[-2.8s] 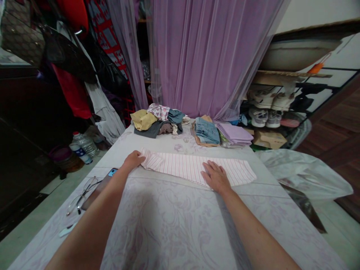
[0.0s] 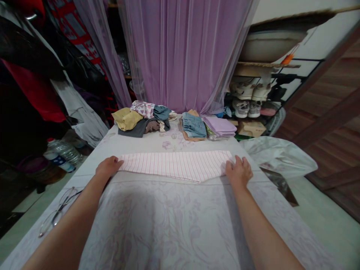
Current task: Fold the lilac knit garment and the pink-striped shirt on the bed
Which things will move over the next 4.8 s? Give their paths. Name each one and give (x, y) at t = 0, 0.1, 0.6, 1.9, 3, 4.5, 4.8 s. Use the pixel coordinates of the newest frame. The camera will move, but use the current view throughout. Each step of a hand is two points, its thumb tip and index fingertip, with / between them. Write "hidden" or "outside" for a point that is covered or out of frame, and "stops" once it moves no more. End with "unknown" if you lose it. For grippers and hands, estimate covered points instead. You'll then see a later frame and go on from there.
left hand: (122, 160)/(118, 164) (122, 160)/(118, 164) (122, 158)/(118, 160) (127, 158)/(123, 160) (161, 174)/(161, 170) (131, 165)/(124, 166) (131, 164)/(126, 166)
right hand: (228, 161)/(234, 157) (230, 161)/(236, 159) (226, 157)/(231, 155) (198, 172)/(197, 164) (198, 179)/(194, 178) stops

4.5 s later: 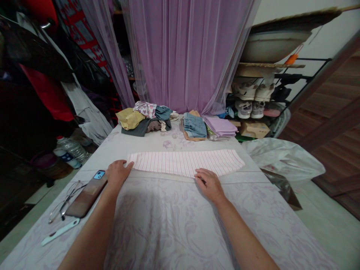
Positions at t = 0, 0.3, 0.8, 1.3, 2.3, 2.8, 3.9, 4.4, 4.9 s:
pink-striped garment: (186, 163) (186, 163) (190, 163) (199, 163) (203, 162) (202, 164) (180, 163) (183, 162) (183, 162)
left hand: (132, 162)/(126, 163) (132, 162)/(127, 163) (143, 152)/(137, 147) (182, 157)/(181, 151) (197, 163)/(195, 158) (167, 163)/(162, 158) (143, 163)/(142, 155) (143, 166)/(144, 160) (143, 167)/(144, 163)
right hand: (197, 178)/(194, 178) (197, 177)/(194, 178) (210, 170)/(207, 168) (214, 167)/(209, 167) (212, 168)/(208, 167) (234, 164)/(245, 160) (202, 157)/(201, 150) (156, 149)/(156, 151) (149, 149)/(152, 151)

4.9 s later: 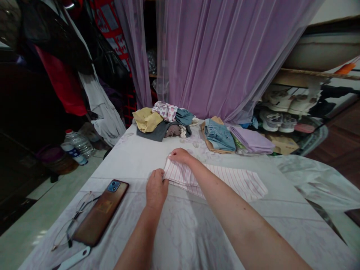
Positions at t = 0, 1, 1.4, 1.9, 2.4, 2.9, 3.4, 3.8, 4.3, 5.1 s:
left hand: (163, 180)/(165, 175) (167, 178)/(169, 172) (178, 182)/(182, 180) (182, 186)/(184, 179) (178, 182)/(180, 181) (177, 182)/(178, 181) (173, 179)/(174, 180) (174, 181)/(174, 182) (173, 180)/(173, 181) (176, 165)/(172, 167)
right hand: (168, 158)/(171, 159) (186, 165)/(188, 167) (192, 166)/(191, 167) (196, 163)/(194, 160) (180, 160)/(178, 157) (177, 158)/(175, 155) (174, 170)/(170, 161) (175, 172)/(173, 162) (187, 166)/(184, 158) (226, 187)/(222, 180)

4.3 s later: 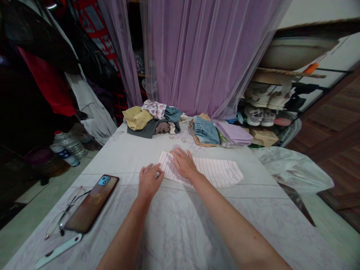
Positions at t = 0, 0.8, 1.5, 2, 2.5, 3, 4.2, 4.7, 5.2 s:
pink-striped garment: (199, 170) (201, 171) (189, 171) stops
left hand: (161, 173)/(161, 174) (164, 159)/(161, 162) (146, 166)/(145, 167) (148, 176)/(149, 170) (150, 171)/(153, 163) (151, 172)/(156, 164) (145, 173)/(150, 162) (169, 164)/(165, 158) (168, 163)/(158, 154)
right hand: (174, 160)/(171, 153) (209, 177)/(206, 170) (205, 178)/(200, 176) stops

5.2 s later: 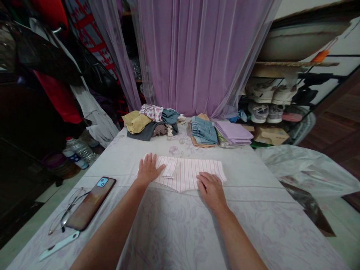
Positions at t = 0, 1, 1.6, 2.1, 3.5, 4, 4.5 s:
left hand: (164, 165)/(155, 156) (174, 172)/(171, 161) (172, 171)/(171, 162) stops
right hand: (200, 181)/(196, 178) (200, 180)/(195, 177) (200, 181)/(195, 177) (195, 190)/(191, 182) (196, 190)/(191, 182) unknown

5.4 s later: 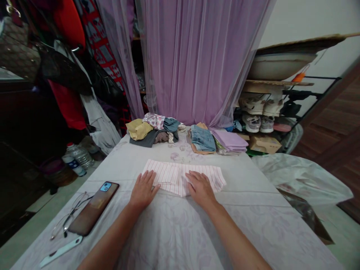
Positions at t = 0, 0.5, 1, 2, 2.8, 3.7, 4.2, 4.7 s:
left hand: (158, 185)/(157, 174) (158, 185)/(157, 176) (159, 185)/(158, 175) (145, 182)/(150, 173) (145, 180)/(145, 174) (148, 183)/(150, 174) (150, 182)/(152, 176) (149, 182)/(150, 179)
right hand: (189, 183)/(184, 175) (155, 160)/(153, 161) (153, 163)/(153, 164) (152, 162)/(149, 160) (150, 175)/(151, 178) (156, 169)/(157, 171) (159, 164)/(161, 163) (149, 170)/(147, 163)

